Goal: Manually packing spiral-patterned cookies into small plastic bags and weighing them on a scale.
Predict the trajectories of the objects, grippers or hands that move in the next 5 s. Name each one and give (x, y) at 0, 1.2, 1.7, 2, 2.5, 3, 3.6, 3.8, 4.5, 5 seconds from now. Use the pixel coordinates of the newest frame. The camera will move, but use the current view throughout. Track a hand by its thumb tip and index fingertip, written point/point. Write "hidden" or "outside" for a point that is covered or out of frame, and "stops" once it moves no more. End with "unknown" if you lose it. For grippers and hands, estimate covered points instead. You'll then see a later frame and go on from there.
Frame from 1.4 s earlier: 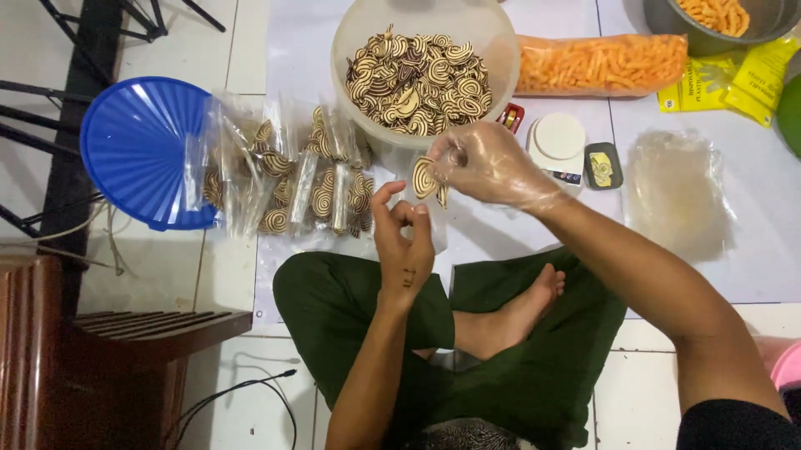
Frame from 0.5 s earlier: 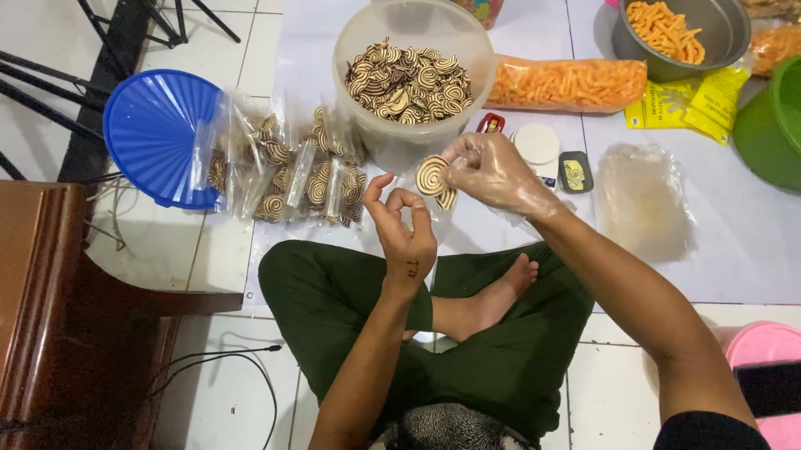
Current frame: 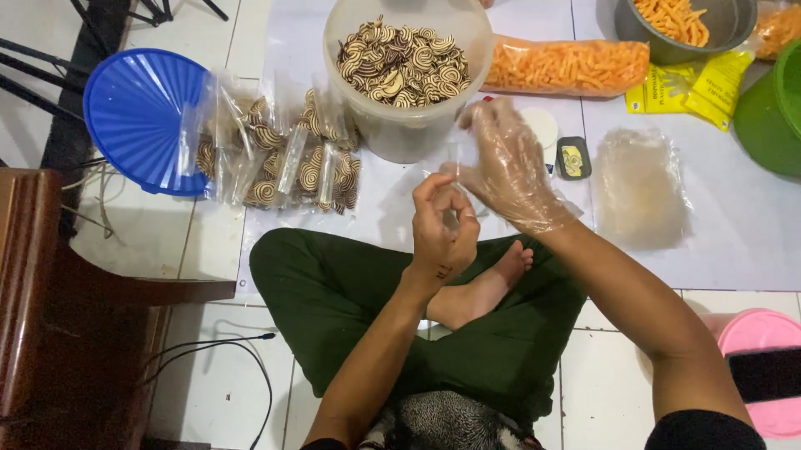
small clear plastic bag: (441, 200) (420, 206) (392, 198) (396, 198) (397, 201) (406, 205) (418, 201) (419, 202) (392, 193) (385, 190)
pair of spiral cookies: hidden (404, 228) (377, 219) (382, 220) (382, 221) (398, 222) (415, 222) (410, 228) hidden hidden
spiral cookie: hidden hidden hidden hidden hidden (421, 131) (376, 195) (382, 194) hidden hidden
left hand: (465, 209)/(452, 176) (382, 211)/(384, 197) (351, 205)/(360, 194) (354, 206)/(364, 197) (354, 204)/(366, 193) (365, 202)/(382, 194) (403, 217)/(405, 192) (387, 206)/(405, 197) (351, 197)/(372, 196) (347, 194)/(366, 187)
right hand: (447, 165)/(463, 131) (444, 96)/(430, 94) (451, 61)/(449, 58) (475, 56)/(459, 37) (456, 70)/(455, 50) (416, 151)/(396, 130) (414, 130)/(405, 87) (403, 115)/(396, 112) (412, 72)/(404, 73) (395, 87)/(400, 77)

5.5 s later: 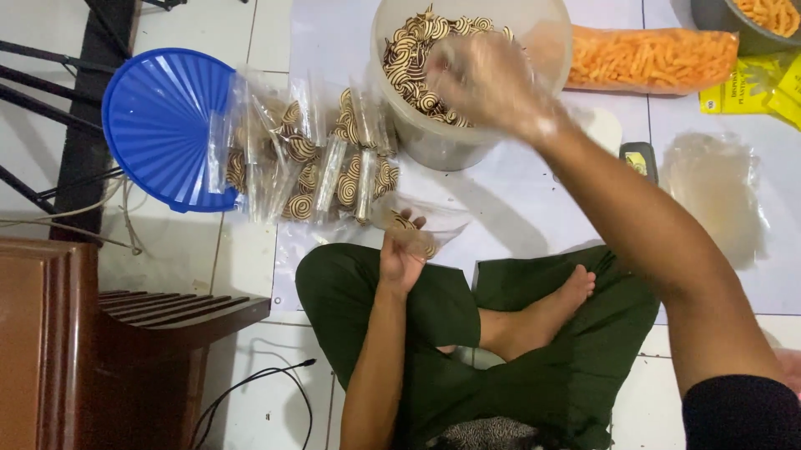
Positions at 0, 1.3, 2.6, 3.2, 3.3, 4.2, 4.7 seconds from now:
small clear plastic bag: (422, 225) (429, 210) (427, 220) (437, 204) (444, 199) (649, 222) (670, 214)
left hand: (391, 228)/(406, 211) (400, 222)/(411, 207) (396, 223)/(408, 201) (392, 209)/(407, 195) (411, 201)/(419, 179) (630, 224)/(633, 222) (619, 206)/(639, 205)
right hand: (439, 79)/(436, 85) (460, 115)/(453, 112) (443, 64)/(443, 63) (512, 157)/(492, 106) (542, 214)/(522, 120) (679, 223)/(703, 165) (717, 225)/(706, 205)

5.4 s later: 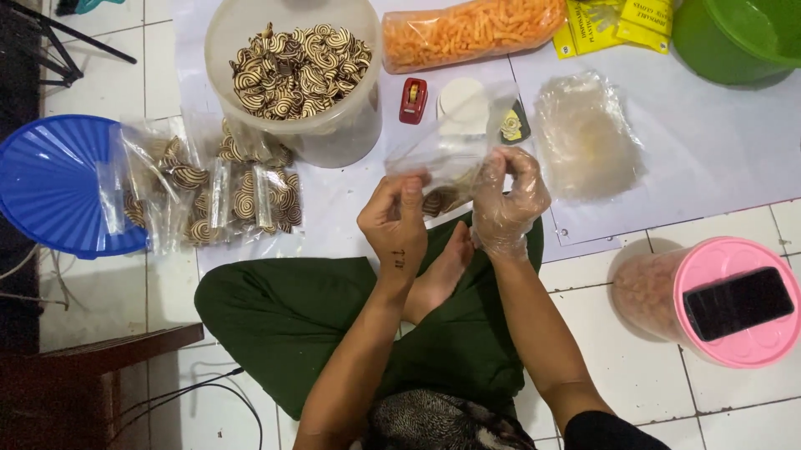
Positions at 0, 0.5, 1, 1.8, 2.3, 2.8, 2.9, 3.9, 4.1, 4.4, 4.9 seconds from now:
small clear plastic bag: (451, 169) (443, 182) (464, 184) (448, 179) (451, 184) (464, 154) (465, 128) (463, 113) stops
left hand: (414, 178)/(427, 175) (450, 203)/(420, 168) (413, 179)/(376, 61) (388, 170)/(407, 163) (392, 162)/(405, 162) (429, 145)/(436, 146) (430, 124)/(441, 125) (438, 147)/(419, 149) (438, 150)/(423, 156) (441, 150)/(430, 159) (439, 153)/(432, 163)
right hand: (501, 154)/(500, 151) (507, 170)/(510, 170) (525, 181)/(524, 178) (483, 147)/(476, 155) (494, 152)/(477, 167) (506, 130)/(497, 130) (503, 108)/(496, 106) (493, 137)/(497, 136) (494, 140)/(499, 135) (494, 142)/(503, 135) (501, 149)/(507, 141)

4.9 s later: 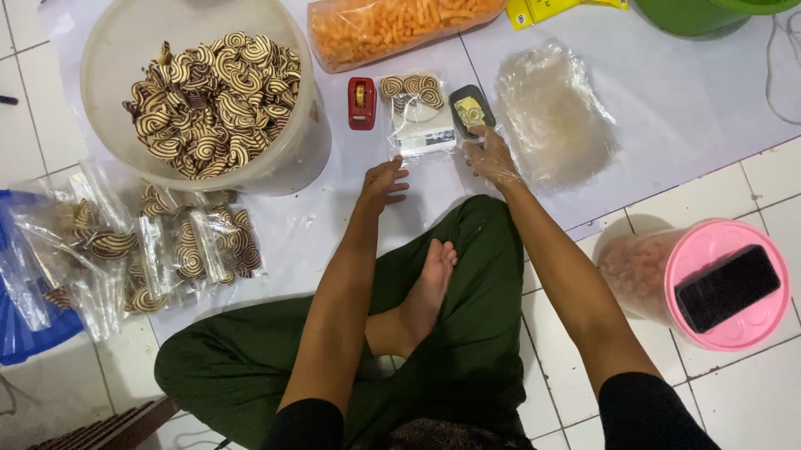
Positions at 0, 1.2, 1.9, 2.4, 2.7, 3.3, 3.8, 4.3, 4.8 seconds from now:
small clear plastic bag: (417, 112) (359, 256) (289, 286) (279, 266) (278, 269) (297, 272) (375, 270) (424, 129) (415, 95)
left hand: (400, 156)/(394, 164) (324, 211)/(320, 232) (275, 277)/(255, 251) (271, 272)/(254, 246) (267, 273)/(253, 248) (274, 265)/(263, 238) (370, 259)/(355, 224) (381, 133)/(390, 127) (394, 134)/(403, 113)
right hand: (468, 144)/(472, 131) (352, 242)/(367, 256) (275, 187)/(320, 192) (240, 73)/(223, 60) (243, 70)/(240, 58) (285, 275)/(280, 272) (388, 245)/(379, 243) (461, 106)/(458, 104) (450, 124)/(444, 121)

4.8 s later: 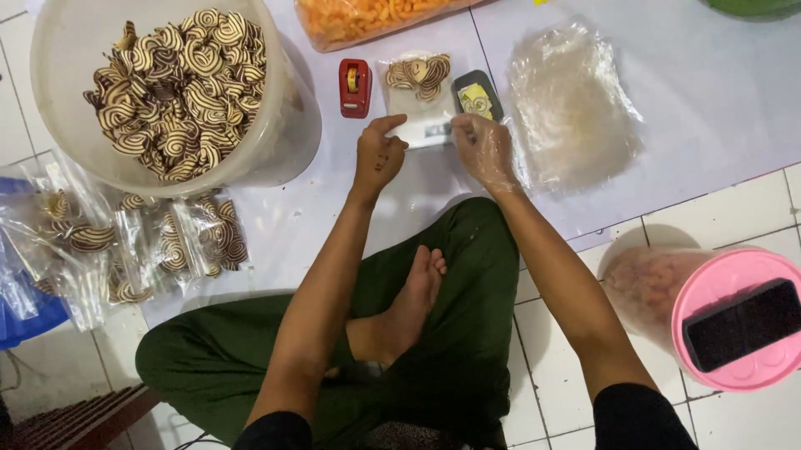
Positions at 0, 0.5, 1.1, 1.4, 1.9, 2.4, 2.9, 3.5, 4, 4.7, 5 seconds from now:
small clear plastic bag: (419, 98) (417, 102) (421, 111) (451, 173) (455, 337) (378, 282) (343, 356) (338, 412) (339, 349) (359, 369) (379, 297)
left hand: (395, 141)/(406, 117) (404, 178)/(376, 130) (433, 237)/(440, 234) (381, 248)/(396, 237) (408, 290)/(422, 252) (331, 297)/(341, 282) (290, 333)/(305, 316) (333, 410)/(319, 373) outside/(85, 384) (292, 359)/(329, 335) (260, 352)/(298, 327)
right hand: (457, 129)/(451, 125) (455, 167)/(469, 118) (464, 110)/(464, 118) (492, 127)/(467, 130) (457, 296)/(420, 256) (417, 300)/(407, 279) (377, 337)/(376, 329) (377, 344)/(373, 338) (413, 325)/(411, 318) (360, 343)/(361, 328) (348, 326)/(355, 317)

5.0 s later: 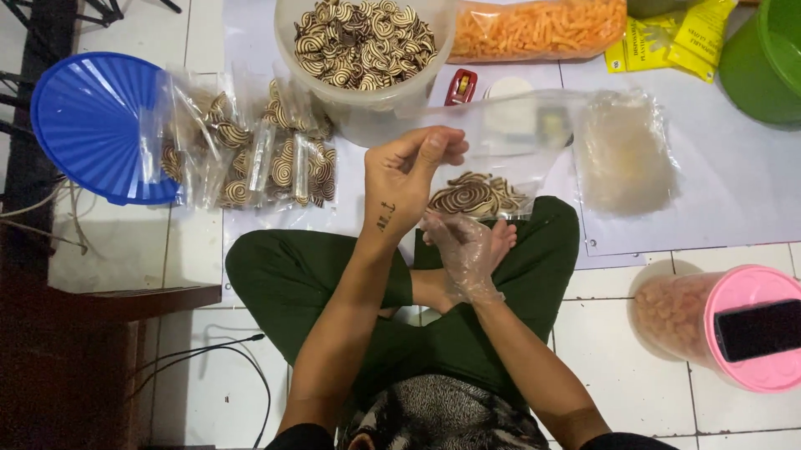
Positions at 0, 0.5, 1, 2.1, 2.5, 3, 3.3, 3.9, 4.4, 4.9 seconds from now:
small clear plastic bag: (494, 162) (472, 201) (443, 217) (432, 180) (436, 168) (437, 172) (436, 171) (432, 174) (433, 179) (455, 175)
small yellow label: hidden hidden hidden hidden hidden hidden hidden hidden (552, 123) (469, 161)
left hand: (442, 131)/(462, 133) (449, 185)/(444, 187) (438, 186)/(425, 191) (430, 190)/(407, 160) (420, 173)/(406, 156) (418, 180)/(416, 158) (421, 177)/(419, 152) (414, 183)/(411, 156) (418, 187)/(417, 165) (440, 174)/(442, 152)
right hand: (430, 220)/(432, 221) (554, 184)/(524, 141) (463, 203)/(458, 211) (437, 174)/(455, 192) (456, 158)/(470, 175) (510, 146)/(500, 131) (555, 137)/(551, 124) (555, 142)/(558, 139) (563, 126)/(558, 116) (484, 158)/(480, 154)

